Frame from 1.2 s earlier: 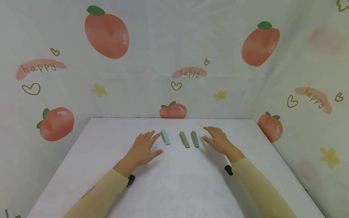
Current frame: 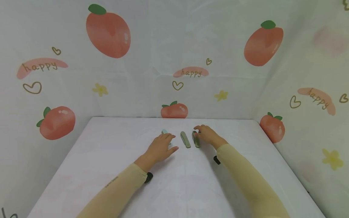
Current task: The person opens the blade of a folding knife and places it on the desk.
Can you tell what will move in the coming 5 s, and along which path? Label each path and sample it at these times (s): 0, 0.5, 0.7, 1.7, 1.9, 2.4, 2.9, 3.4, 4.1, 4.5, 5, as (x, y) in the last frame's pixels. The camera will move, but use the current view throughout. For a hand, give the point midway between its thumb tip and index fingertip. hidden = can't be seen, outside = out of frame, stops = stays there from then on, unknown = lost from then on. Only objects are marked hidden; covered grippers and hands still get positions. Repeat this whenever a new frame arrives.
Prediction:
olive green folding knife: (196, 139) (197, 142) (198, 144) (198, 142) (197, 143) (193, 147) (193, 153) (193, 153) (192, 151) (191, 146) (190, 146)
left hand: (175, 143) (179, 143) (182, 143) (193, 147) (194, 148) (192, 152) (191, 154) (189, 152) (181, 144) (177, 139) (175, 139)
right hand: (193, 133) (194, 137) (195, 139) (197, 137) (196, 138) (193, 141) (193, 145) (195, 145) (202, 144) stops

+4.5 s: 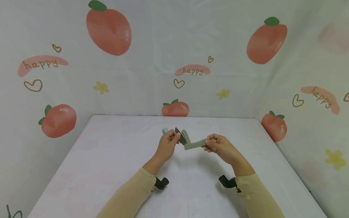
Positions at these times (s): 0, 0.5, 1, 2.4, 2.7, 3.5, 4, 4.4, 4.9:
olive green folding knife: (192, 145) (191, 145) (192, 150) (191, 145) (190, 138) (189, 140) (189, 146) (190, 149) (192, 149)
left hand: (178, 138) (176, 137) (177, 143) (173, 142) (173, 137) (172, 140) (173, 148) (174, 150) (177, 149)
right hand: (205, 143) (205, 142) (203, 145) (203, 142) (203, 137) (202, 141) (204, 147) (205, 150) (208, 151)

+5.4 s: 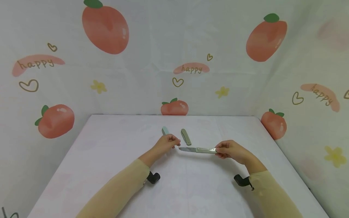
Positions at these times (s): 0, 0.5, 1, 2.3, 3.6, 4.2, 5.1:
olive green folding knife: (200, 150) (205, 156) stops
olive green folding knife: (186, 137) (186, 137) (186, 137) (187, 139) (189, 144) (187, 151) (183, 152)
left hand: (178, 142) (179, 139) (181, 136) (184, 142) (188, 147) (186, 153) (180, 150)
right hand: (214, 152) (218, 157) (220, 157) (213, 150) (194, 139) (190, 144) (188, 145)

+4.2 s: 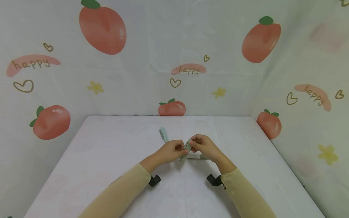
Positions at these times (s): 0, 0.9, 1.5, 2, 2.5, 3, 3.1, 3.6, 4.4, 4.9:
olive green folding knife: (185, 151) (182, 152) (179, 151) (178, 145) (180, 148) (181, 155) (181, 155) (181, 150) (181, 133) (179, 130)
left hand: (184, 153) (178, 150) (174, 144) (167, 138) (169, 142) (169, 149) (169, 149) (168, 144) (166, 131) (164, 129)
right hand: (188, 144) (186, 144) (188, 143) (190, 142) (190, 141) (190, 147) (190, 148) (190, 143) (194, 131) (194, 129)

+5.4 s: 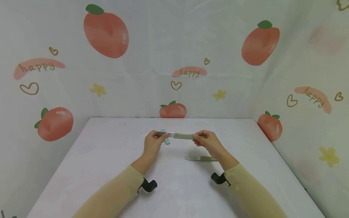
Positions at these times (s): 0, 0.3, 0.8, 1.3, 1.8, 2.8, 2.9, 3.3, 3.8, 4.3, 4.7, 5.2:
olive green folding knife: (178, 136) (179, 139) (180, 143) (182, 145) (184, 144) (183, 151) stops
left hand: (163, 136) (164, 139) (165, 144) (167, 146) (167, 141) (160, 135) (159, 135) (161, 135) (161, 138) (161, 139) (163, 138) (169, 140)
right hand: (192, 137) (193, 139) (194, 142) (196, 145) (198, 145) (197, 152) (197, 152) (198, 151) (200, 147) (194, 144) (188, 139) (179, 136)

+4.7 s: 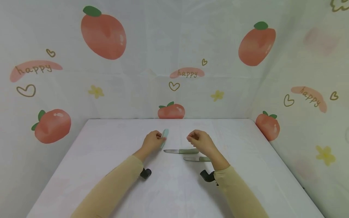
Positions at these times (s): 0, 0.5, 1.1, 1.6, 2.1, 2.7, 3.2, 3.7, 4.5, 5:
light blue folding knife: (164, 138) (169, 138) (173, 143) (174, 151) (175, 152) (175, 151) (172, 147) (172, 150) (173, 157) (173, 151)
left hand: (161, 139) (167, 140) (173, 146) (172, 150) (170, 150) (167, 145) (159, 141) (160, 142) (160, 152) (158, 146)
right hand: (186, 139) (178, 137) (174, 136) (172, 142) (172, 142) (179, 139) (183, 138) (181, 142) (182, 149) (183, 143)

